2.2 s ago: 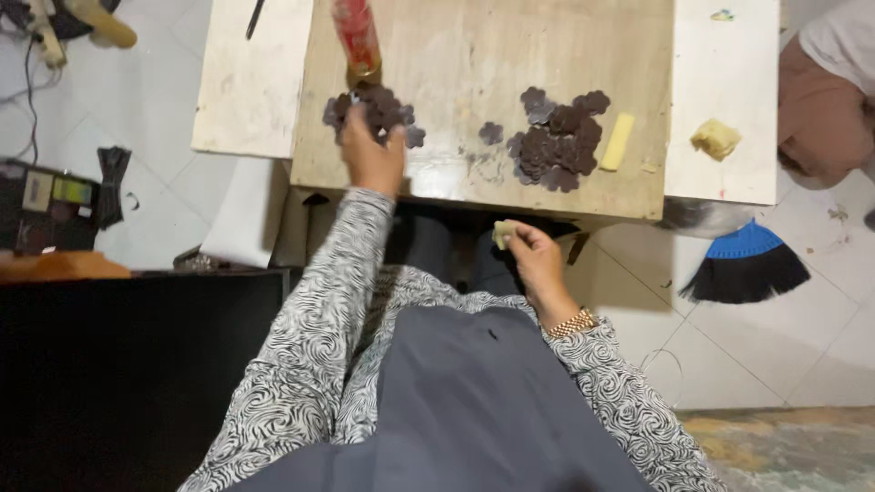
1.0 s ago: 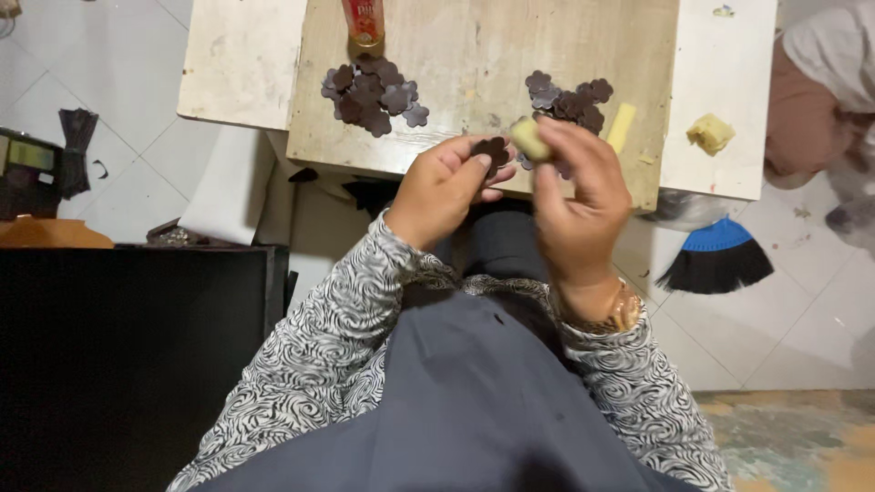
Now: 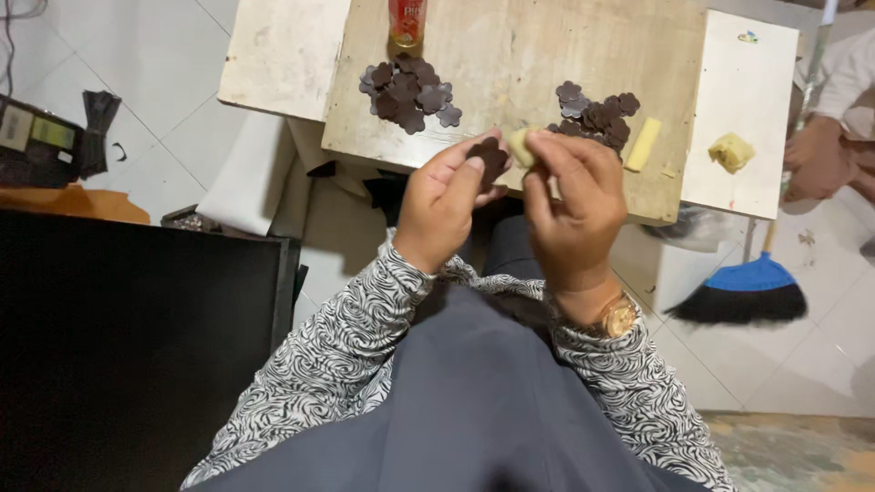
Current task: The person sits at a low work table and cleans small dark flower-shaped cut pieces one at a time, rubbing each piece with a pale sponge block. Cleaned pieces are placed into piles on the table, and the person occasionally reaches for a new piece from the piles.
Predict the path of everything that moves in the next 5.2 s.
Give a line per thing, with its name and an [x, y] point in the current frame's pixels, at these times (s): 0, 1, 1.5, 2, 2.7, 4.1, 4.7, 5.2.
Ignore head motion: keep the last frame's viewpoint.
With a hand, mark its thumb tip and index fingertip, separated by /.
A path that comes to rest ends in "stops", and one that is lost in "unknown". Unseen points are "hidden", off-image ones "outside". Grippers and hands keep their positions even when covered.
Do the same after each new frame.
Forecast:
pale yellow folded sponge strip: [521, 146] [527, 150] [534, 156] [517, 168] [533, 154] [512, 168] [519, 161] [493, 177]
left hand: [472, 162]/[495, 135] [474, 161]/[495, 146] [474, 163]/[483, 156] [498, 174]/[512, 145] [484, 179]/[500, 167] [480, 182]/[497, 166] [473, 180]/[498, 162] [475, 176]/[500, 161]
right hand: [525, 173]/[524, 143] [520, 169]/[518, 156] [540, 170]/[538, 148] [522, 176]/[522, 160] [534, 172]/[533, 150] [524, 177]/[521, 151] [522, 180]/[521, 156] [507, 196]/[510, 174]

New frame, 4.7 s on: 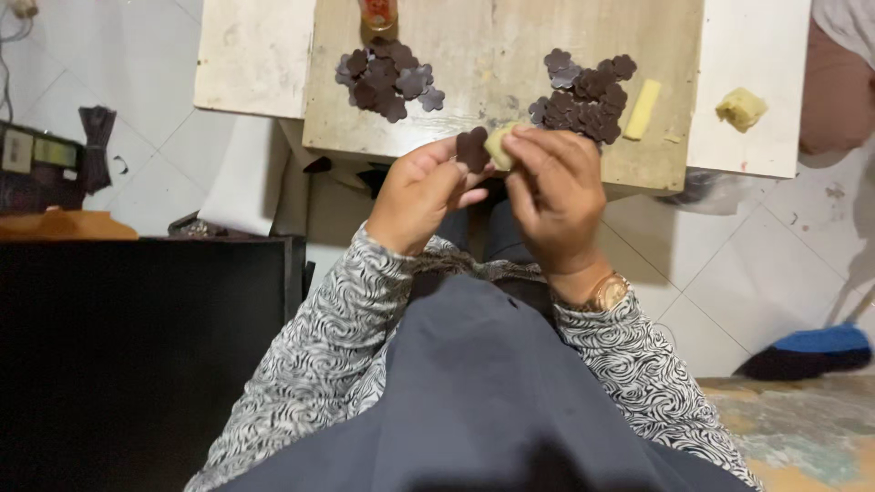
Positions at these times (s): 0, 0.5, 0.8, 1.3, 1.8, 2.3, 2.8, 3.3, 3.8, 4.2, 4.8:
dark brown flower-shaped piece: [472, 149] [473, 144] [472, 158] [471, 155] [469, 151] [476, 173] [478, 179] hidden hidden hidden [457, 160]
pale yellow folded sponge strip: [502, 146] [477, 165] [503, 150] [476, 172] [514, 166] [485, 208] [500, 209] [470, 169] [465, 158] [463, 163] [463, 169]
left hand: [459, 168]/[484, 147] [460, 164]/[486, 146] [456, 177]/[479, 158] [456, 167]/[481, 145] [454, 155]/[465, 143] [459, 172]/[480, 136] [472, 187]/[496, 175] [468, 186]/[492, 168] [471, 183]/[492, 157] [471, 183]/[491, 160] [446, 170]/[472, 161]
right hand: [508, 165]/[502, 141] [494, 184]/[494, 161] [505, 169]/[504, 145] [492, 188]/[490, 167] [522, 180]/[521, 155] [498, 208]/[490, 193] [515, 202]/[507, 190] [480, 186]/[476, 165] [484, 170]/[487, 151] [490, 174]/[482, 156] [481, 177]/[472, 155]

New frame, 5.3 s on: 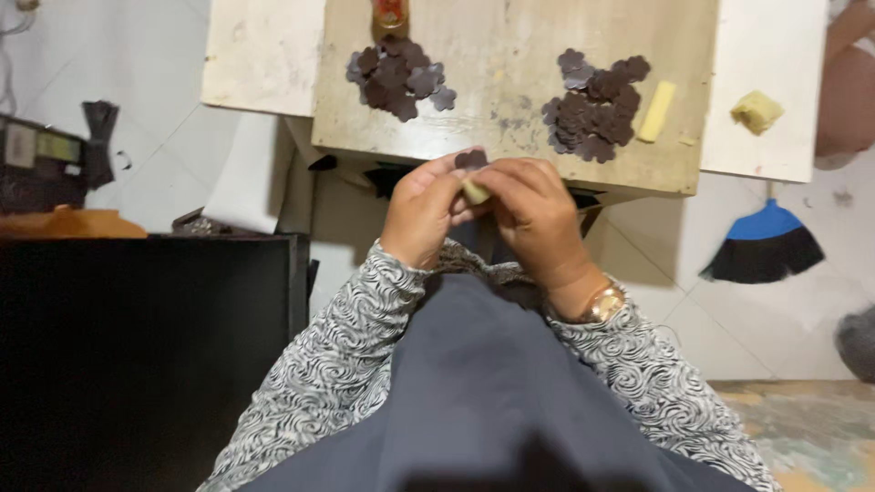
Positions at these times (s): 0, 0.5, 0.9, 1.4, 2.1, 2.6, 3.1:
dark brown flower-shaped piece: [470, 163] [476, 165] [471, 166] [465, 155] [459, 149] [471, 165] [468, 157]
pale yellow folded sponge strip: [474, 190] [499, 175] [510, 170] [484, 161] [466, 166] [486, 154] [471, 176]
left hand: [457, 169]/[480, 154] [468, 173]/[490, 158] [461, 169]/[480, 144] [466, 171]/[474, 136] [451, 163]/[463, 133] [458, 165]/[477, 145] [456, 166]/[477, 145]
right hand: [496, 188]/[484, 166] [514, 173]/[503, 146] [531, 163]/[521, 144] [487, 171]/[489, 148] [487, 185]/[485, 161] [508, 172]/[501, 143] [491, 193]/[487, 171]

